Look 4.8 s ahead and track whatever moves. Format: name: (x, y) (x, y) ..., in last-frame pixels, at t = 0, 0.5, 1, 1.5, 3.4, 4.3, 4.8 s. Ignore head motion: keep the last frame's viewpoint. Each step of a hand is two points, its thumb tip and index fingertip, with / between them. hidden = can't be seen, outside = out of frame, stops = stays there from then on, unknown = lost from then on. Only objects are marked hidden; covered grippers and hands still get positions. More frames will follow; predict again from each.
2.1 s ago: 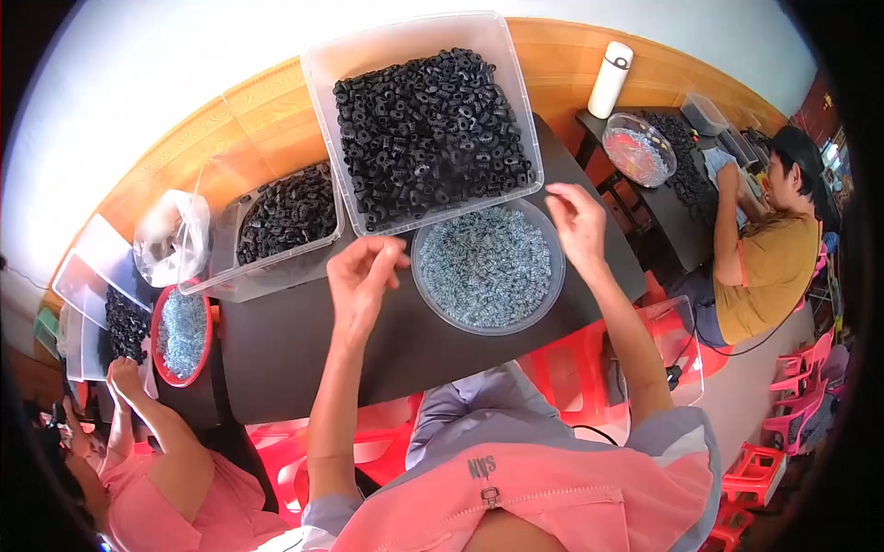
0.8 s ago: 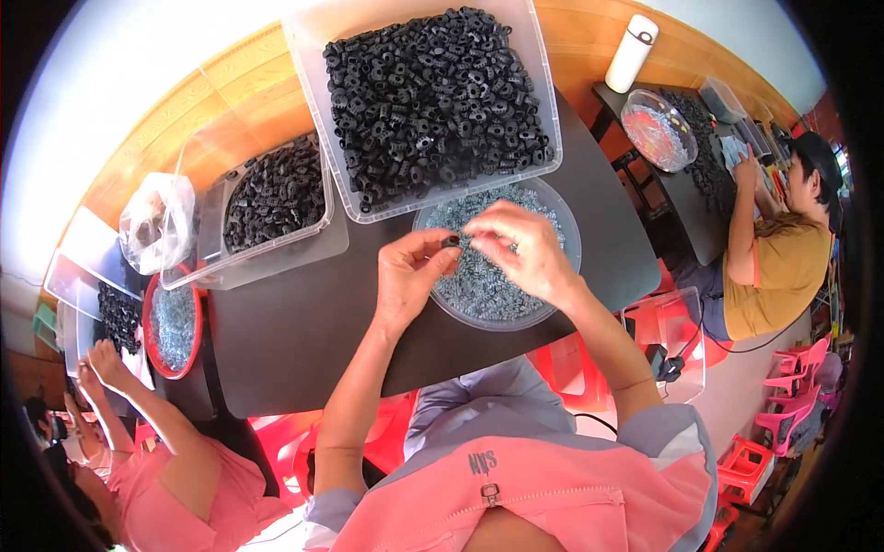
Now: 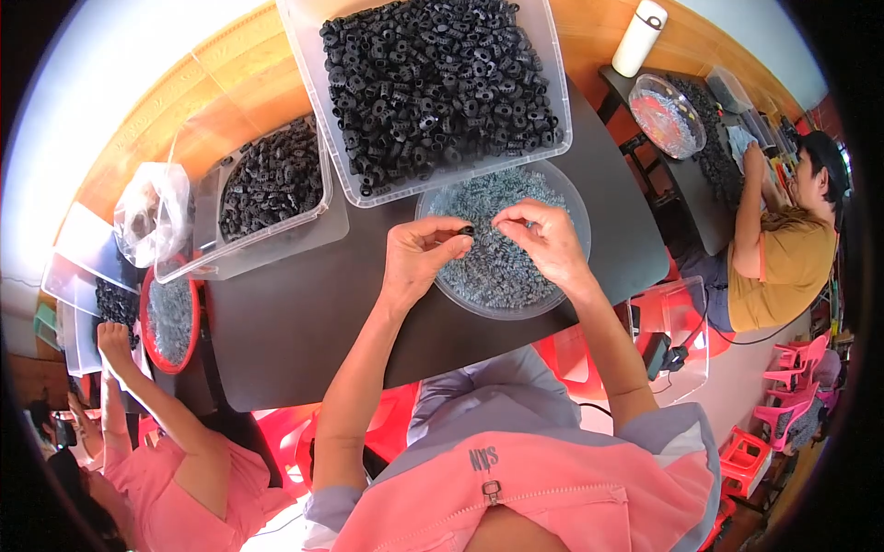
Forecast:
black plastic cord-lock housing: (467, 230) (470, 234) (472, 237) (477, 237) (479, 238) (479, 245) (475, 233)
left hand: (468, 241)/(468, 227) (472, 245)/(472, 230) (475, 245)/(473, 232) (477, 246)/(475, 232) (477, 245)/(480, 233) (478, 253)/(480, 244) (474, 241)/(474, 234)
right hand: (499, 224)/(495, 220) (485, 232)/(486, 224) (485, 226)/(490, 222) (449, 56)/(446, 56) (495, 233)/(484, 223) (494, 239)/(492, 236) (484, 251)/(477, 221)

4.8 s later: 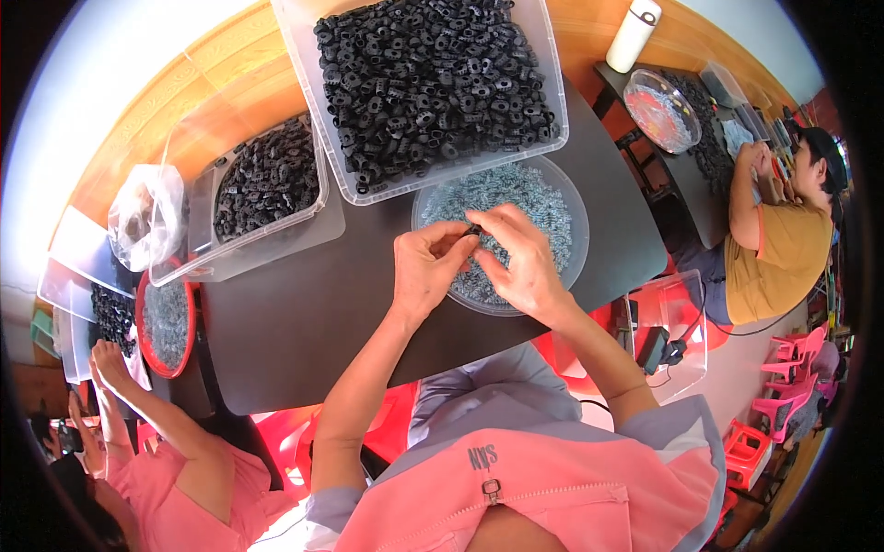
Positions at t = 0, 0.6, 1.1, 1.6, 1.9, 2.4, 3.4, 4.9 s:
black plastic cord-lock housing: (472, 230) (472, 232) (470, 238) (476, 235) (475, 241) (236, 133) hidden hidden
black plastic cord-lock plunger: (478, 228) hidden hidden (480, 232) (406, 197) (238, 129) hidden hidden
black plastic cord-lock housing: hidden hidden hidden hidden hidden hidden (521, 127) (463, 230)
left hand: (472, 238)/(471, 231) (472, 239)/(471, 232) (470, 244)/(470, 240) (478, 244)/(476, 237) (478, 251)/(477, 244) (246, 157)/(231, 136) (456, 226)/(457, 207) (470, 241)/(466, 225)
right hand: (482, 248)/(475, 217) (477, 253)/(477, 218) (476, 256)/(476, 232) (477, 255)/(481, 223) (477, 259)/(480, 229) (550, 195)/(556, 185) (522, 132)/(525, 122) (515, 220)/(516, 214)

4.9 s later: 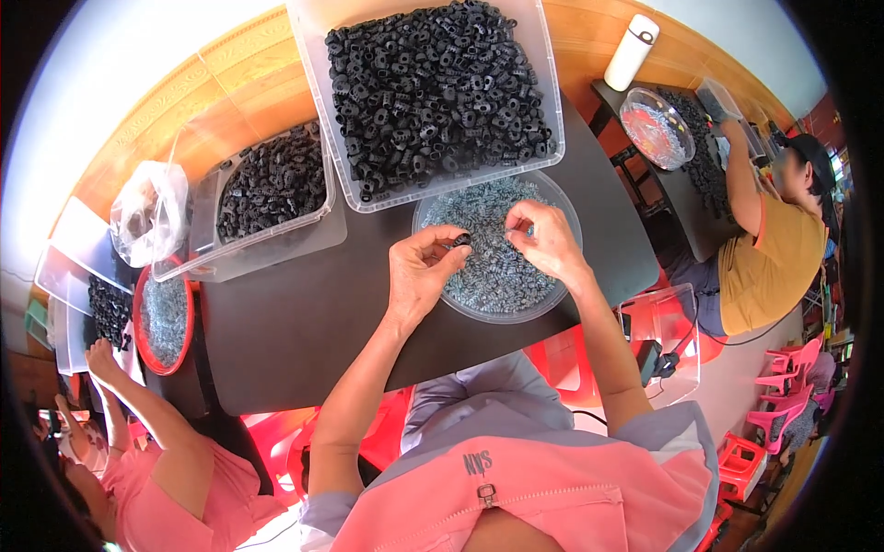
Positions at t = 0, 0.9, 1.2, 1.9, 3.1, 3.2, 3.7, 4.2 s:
black plastic cord-lock housing: (461, 240) (470, 247) (464, 244) (469, 244) (468, 240) (472, 243) (477, 250) (468, 250)
black plastic cord-lock plunger: hidden hidden hidden hidden hidden (495, 229) (486, 246) (476, 247)
left hand: (467, 250)/(464, 236) (472, 257)/(470, 241) (468, 251)/(469, 237) (469, 252)/(468, 239) (469, 248)/(471, 236) (471, 250)/(474, 239) (476, 257)/(480, 246) (471, 255)/(475, 246)
right hand: (511, 233)/(512, 227) (481, 243)/(479, 234) (481, 243)/(480, 236) (447, 81)/(443, 81) (500, 215)/(490, 204) (500, 233)/(490, 223) (493, 246)/(491, 238) (488, 242)/(486, 236)

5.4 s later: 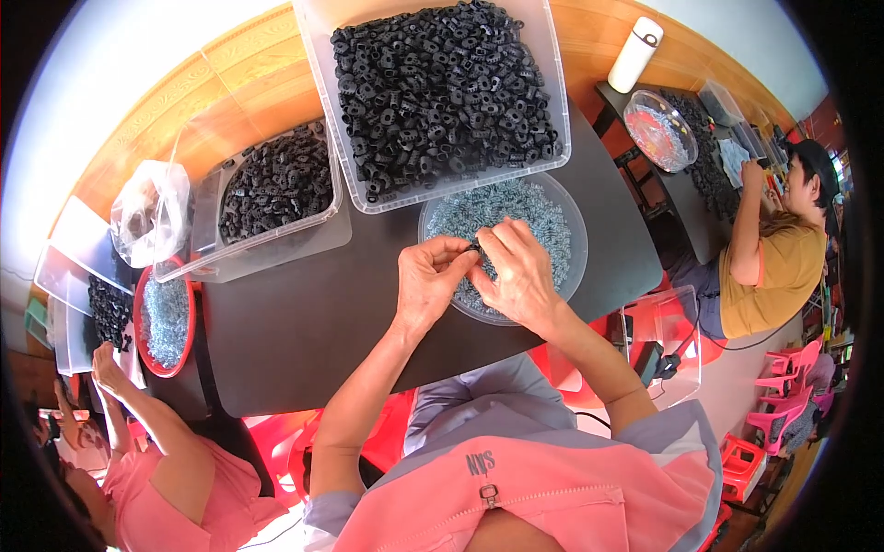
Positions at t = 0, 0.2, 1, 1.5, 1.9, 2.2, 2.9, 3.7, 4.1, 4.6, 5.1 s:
black plastic cord-lock housing: (474, 247) (472, 247) (446, 227) hidden hidden hidden hidden hidden hidden hidden hidden
black plastic cord-lock plunger: (478, 244) (472, 240) (449, 224) hidden hidden hidden hidden hidden hidden hidden hidden
black plastic cord-lock housing: hidden hidden hidden hidden hidden (471, 134) (463, 233) (460, 233) (471, 240) stops
left hand: (473, 254)/(473, 251) (471, 254)/(470, 252) (436, 236)/(436, 224) (271, 195)/(244, 166) (446, 226)/(446, 201) (442, 230)/(437, 208) (463, 243)/(459, 227) (463, 242)/(460, 229) (471, 251)/(471, 238) (477, 259)/(477, 242) (478, 256)/(478, 241)
right hand: (477, 263)/(483, 240) (477, 263)/(484, 248) (490, 252)/(504, 226) (526, 230)/(529, 225) (481, 130)/(486, 115) (477, 140)/(478, 133) (480, 225)/(472, 219) (505, 248)/(503, 240) (507, 238)/(504, 232) (491, 241)/(492, 235) (491, 211)/(489, 209)

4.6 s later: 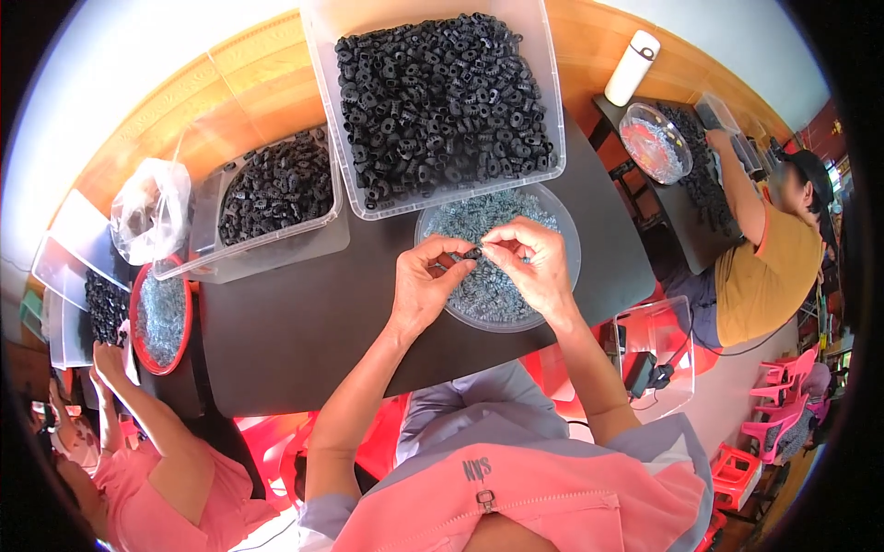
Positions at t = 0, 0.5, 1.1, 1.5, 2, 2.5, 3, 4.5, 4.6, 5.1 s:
black plastic cord-lock plunger: hidden hidden hidden (476, 96) (501, 249) (489, 258) (478, 258) (473, 246) (472, 247) (465, 245)
right hand: (486, 249)/(487, 242) (487, 219)/(485, 217) (448, 97)/(446, 92) (477, 100)/(485, 95) (510, 249)/(501, 239) (498, 258)/(492, 251) (488, 255)/(486, 252) (469, 267)/(476, 236) (469, 271)/(476, 240) (472, 272)/(474, 248)

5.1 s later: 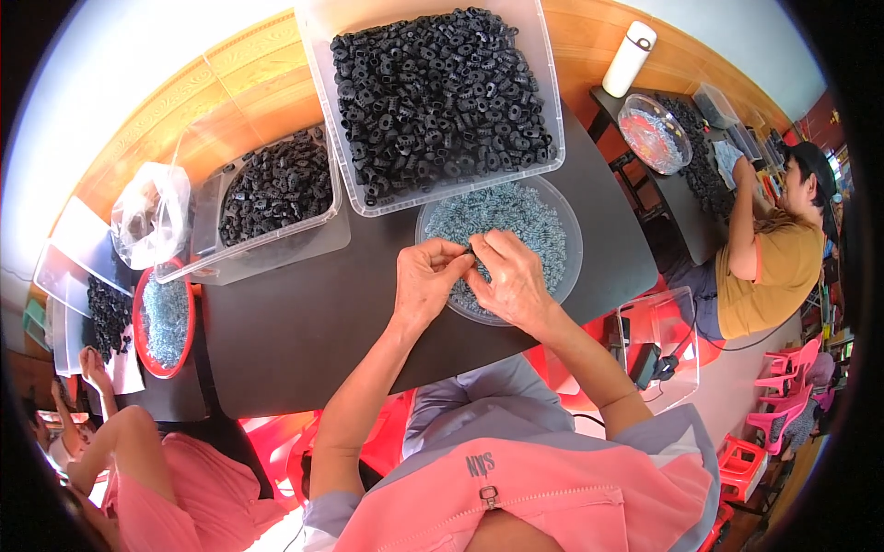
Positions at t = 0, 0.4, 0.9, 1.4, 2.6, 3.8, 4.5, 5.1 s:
left hand: (469, 257)/(467, 256) (454, 245)/(453, 240) (267, 174)/(235, 144) (451, 239)/(453, 223) (466, 264)/(467, 246) stops
right hand: (473, 267)/(475, 243) (470, 263)/(477, 227) (520, 202)/(524, 192) (509, 163)/(510, 151) (498, 245)/(501, 240) (472, 222)/(477, 218) (437, 69)/(430, 67) (498, 244)/(490, 233)

